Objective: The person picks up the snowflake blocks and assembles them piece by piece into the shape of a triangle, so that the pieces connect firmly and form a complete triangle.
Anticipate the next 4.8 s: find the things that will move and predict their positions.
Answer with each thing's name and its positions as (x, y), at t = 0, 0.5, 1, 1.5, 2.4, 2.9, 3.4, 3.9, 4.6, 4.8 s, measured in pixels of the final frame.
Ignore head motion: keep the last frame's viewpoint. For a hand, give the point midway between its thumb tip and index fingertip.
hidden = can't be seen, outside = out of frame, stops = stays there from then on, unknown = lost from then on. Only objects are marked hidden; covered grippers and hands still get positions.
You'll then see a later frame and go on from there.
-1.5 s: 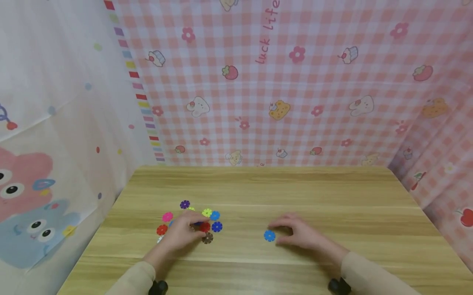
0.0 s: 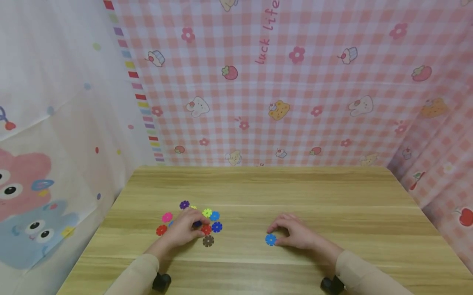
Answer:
light blue snowflake block: (271, 240) (271, 239) (272, 237) (273, 234) (271, 228) (272, 223) (270, 224) (269, 221) (272, 221) (275, 219)
red snowflake block: (206, 229) (208, 231) (209, 232) (214, 230) (257, 223) (260, 222) (262, 221) stops
left hand: (208, 226) (207, 227) (208, 225) (214, 224) (252, 220) stops
right hand: (269, 234) (270, 234) (270, 230) (272, 227) (269, 221) (268, 217) (267, 218) (265, 215) (262, 219) (263, 219)

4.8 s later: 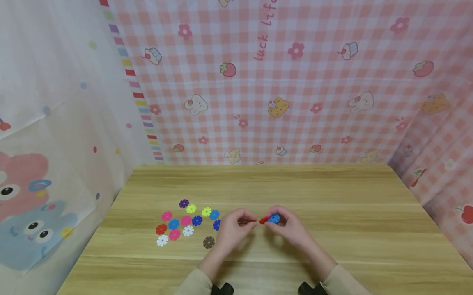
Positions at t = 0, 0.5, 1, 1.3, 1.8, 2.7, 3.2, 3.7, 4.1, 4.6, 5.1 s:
light blue snowflake block: (274, 218) (282, 217) (283, 218) (282, 218) (282, 219) (284, 216) (283, 216) (280, 216) (281, 214) (282, 214) (278, 214)
red snowflake block: (264, 220) (271, 218) (273, 218) (272, 219) (271, 220) (273, 216) (272, 216) stops
brown snowflake block: (209, 242) (209, 242) (209, 242) (209, 242) (209, 242) (212, 237) (230, 228) (253, 216) (258, 214) stops
left hand: (254, 218) (228, 221) (212, 231) (210, 235) (211, 238) (214, 232) (229, 223) (248, 212) (255, 210) stops

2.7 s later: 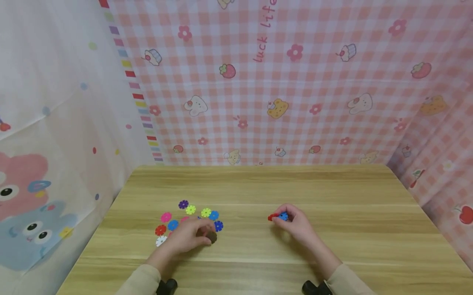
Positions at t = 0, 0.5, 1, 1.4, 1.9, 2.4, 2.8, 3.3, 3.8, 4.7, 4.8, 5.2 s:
brown snowflake block: (211, 238) (230, 229) (252, 217) (258, 215) (262, 216) (261, 216) (261, 215) (264, 215) stops
left hand: (214, 233) (228, 224) (248, 213) (255, 210) (259, 212) (257, 212) (256, 213) (249, 209) (215, 203) (209, 208) stops
right hand: (271, 215) (270, 214) (267, 214) (267, 213) (267, 213) (263, 211) (260, 212) (262, 213) stops

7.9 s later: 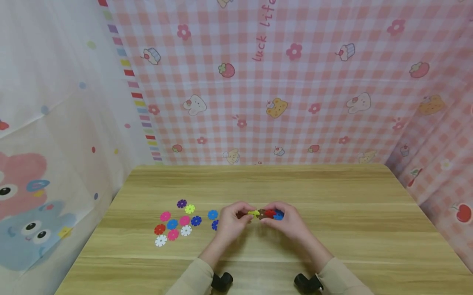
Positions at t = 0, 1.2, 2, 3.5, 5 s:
light blue snowflake block: (279, 215) (273, 204) (285, 205) (293, 204) (291, 204)
red snowflake block: (270, 213) (264, 206) (276, 206) (285, 204) (283, 205)
brown snowflake block: (262, 214) (256, 207) (267, 208) (276, 206) (275, 207)
yellow snowflake block: (254, 213) (247, 208) (258, 208) (267, 207) (266, 207)
left hand: (252, 211) (244, 207) (253, 207) (215, 210) (214, 207)
right hand: (260, 212) (265, 202) (259, 210) (267, 207) (266, 208)

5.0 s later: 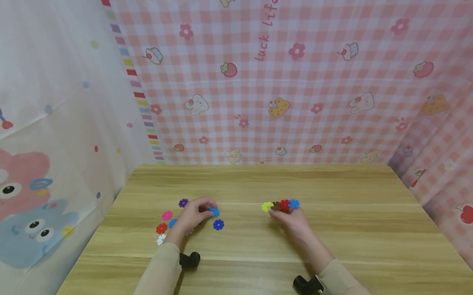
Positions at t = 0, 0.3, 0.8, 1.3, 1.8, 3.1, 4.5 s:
light blue snowflake block: (293, 204) (294, 204) (292, 204) (291, 205) (290, 206) (271, 185) (261, 182)
red snowflake block: (285, 205) (284, 205) (282, 206) (281, 206) (281, 208) (268, 192) (262, 189)
brown snowflake block: (276, 206) (276, 206) (274, 207) (272, 208) (273, 210) (266, 198) (263, 196)
light blue snowflake block: (214, 212) (219, 210) (240, 209) (252, 211) (256, 213) (260, 213) (264, 213)
left hand: (216, 207) (219, 205) (237, 205) (248, 207) (252, 207) (256, 209) (255, 210)

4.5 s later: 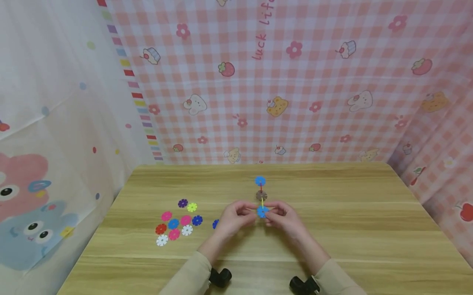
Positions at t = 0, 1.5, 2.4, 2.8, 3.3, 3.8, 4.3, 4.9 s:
purple snowflake block: (183, 203) (183, 203) (183, 205) (183, 207) (185, 198) (222, 203) (253, 212) (256, 212)
left hand: (254, 210) (186, 197) (186, 202) (186, 203) (187, 194) (223, 199) (250, 208) (252, 209)

